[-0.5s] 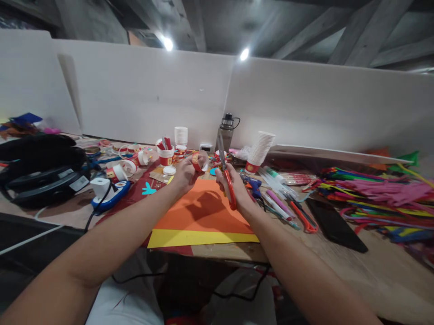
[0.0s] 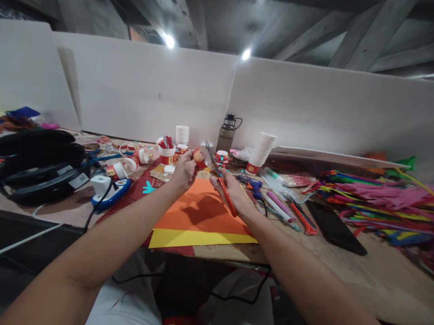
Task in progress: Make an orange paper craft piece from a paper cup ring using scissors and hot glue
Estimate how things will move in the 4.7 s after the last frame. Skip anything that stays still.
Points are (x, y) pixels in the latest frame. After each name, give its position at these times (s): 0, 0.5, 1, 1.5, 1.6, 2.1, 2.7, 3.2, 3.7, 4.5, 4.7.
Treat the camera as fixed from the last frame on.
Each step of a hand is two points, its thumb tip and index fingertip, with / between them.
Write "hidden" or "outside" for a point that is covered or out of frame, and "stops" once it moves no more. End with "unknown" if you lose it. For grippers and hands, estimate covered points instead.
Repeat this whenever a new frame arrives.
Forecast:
left hand: (208, 153)/(201, 157) (208, 156)/(201, 154) (207, 156)/(201, 156) (208, 157)/(201, 155) (207, 157)/(200, 155) (206, 154)/(200, 155) (204, 152)/(199, 153) (204, 154)/(198, 155) (202, 150)/(197, 152) (204, 155)/(195, 156) (200, 148)/(196, 150)
right hand: (209, 179)/(209, 172) (208, 179)/(209, 174) (208, 180)/(208, 175) (209, 181)/(209, 176) (209, 181)/(208, 176) (209, 181)/(209, 178) (208, 181)/(209, 181) stops

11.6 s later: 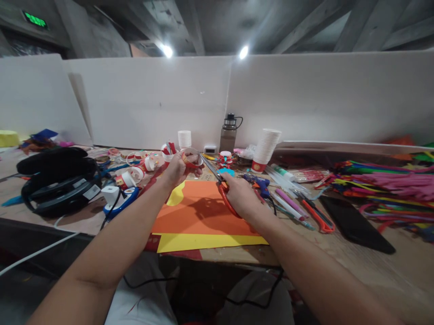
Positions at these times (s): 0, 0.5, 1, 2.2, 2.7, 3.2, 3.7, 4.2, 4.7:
red and yellow handled scissors: (220, 181) (219, 181) (220, 181) (227, 172) (222, 177) (221, 177) (221, 177) (221, 177) (226, 174)
left hand: (202, 157)/(198, 161) (202, 157)/(200, 160) (201, 158)/(200, 158) (207, 160)/(202, 164) (210, 162)/(204, 164) (209, 164)/(204, 167) stops
right hand: (223, 185)/(219, 179) (221, 186)/(219, 178) (224, 186)/(219, 179) (222, 177)/(224, 166) (220, 183)/(219, 171) (220, 184)/(219, 172) (220, 184)/(219, 172) (220, 185)/(218, 172) (222, 180)/(222, 175)

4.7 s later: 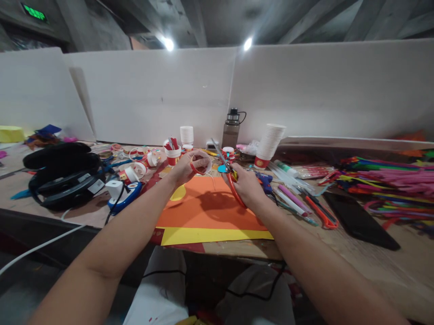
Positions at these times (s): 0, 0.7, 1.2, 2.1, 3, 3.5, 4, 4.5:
right hand: (225, 175)/(225, 170) (226, 174)/(230, 168) (224, 173)/(227, 166) (219, 180)/(222, 167) (220, 178)/(223, 170) (217, 181)/(220, 168) stops

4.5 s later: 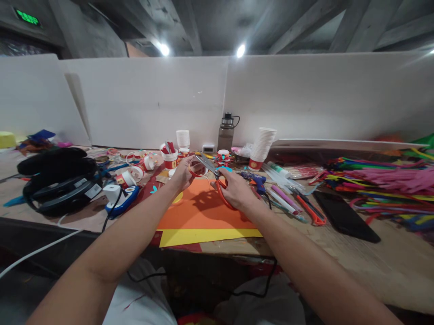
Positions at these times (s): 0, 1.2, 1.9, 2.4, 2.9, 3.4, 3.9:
red and yellow handled scissors: (218, 175) (214, 177) (210, 178) (218, 176) (220, 187) (211, 187) (211, 187)
red paper cup ring: (197, 167) (197, 167) (196, 167) (196, 164) (188, 159) (188, 159) (185, 156)
thin paper cup trimming: (205, 179) (205, 179) (205, 179) (205, 179) (205, 179) (202, 177) (208, 199)
left hand: (207, 164)/(205, 161) (207, 166)/(202, 164) (206, 164)/(202, 166) (203, 162)/(197, 158) (191, 162)/(190, 157) (191, 162)/(188, 157) (189, 163)/(187, 158)
right hand: (212, 183)/(215, 172) (213, 183)/(215, 172) (214, 181)/(216, 176) (221, 179)/(225, 175) (229, 188)/(233, 181) (209, 186)/(207, 183) (231, 202)/(229, 204)

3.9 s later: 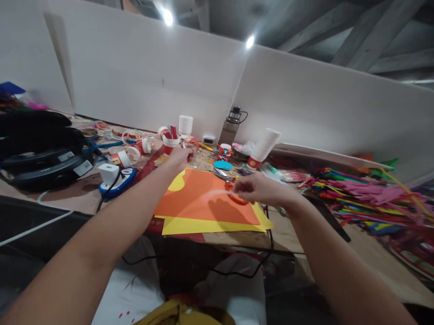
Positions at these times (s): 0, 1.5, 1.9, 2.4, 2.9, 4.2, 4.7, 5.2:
red and yellow handled scissors: (230, 182) (230, 182) (230, 182) (230, 182) (241, 184) (215, 167) (200, 171) (191, 173)
red paper cup ring: (191, 144) (215, 164) (218, 173) (212, 177) (213, 180) (212, 177) (214, 180) hidden
left hand: (195, 152)/(193, 147) (215, 157)/(217, 162) (213, 157)/(210, 168) (218, 184)/(219, 168) (217, 185)/(219, 171) (217, 184)/(220, 177) (217, 185)/(217, 174) unknown
right hand: (238, 197)/(234, 199) (220, 171)/(223, 160) (215, 181)/(216, 169) (229, 165)/(230, 163) (232, 176)/(235, 175) (216, 165)/(215, 163) unknown

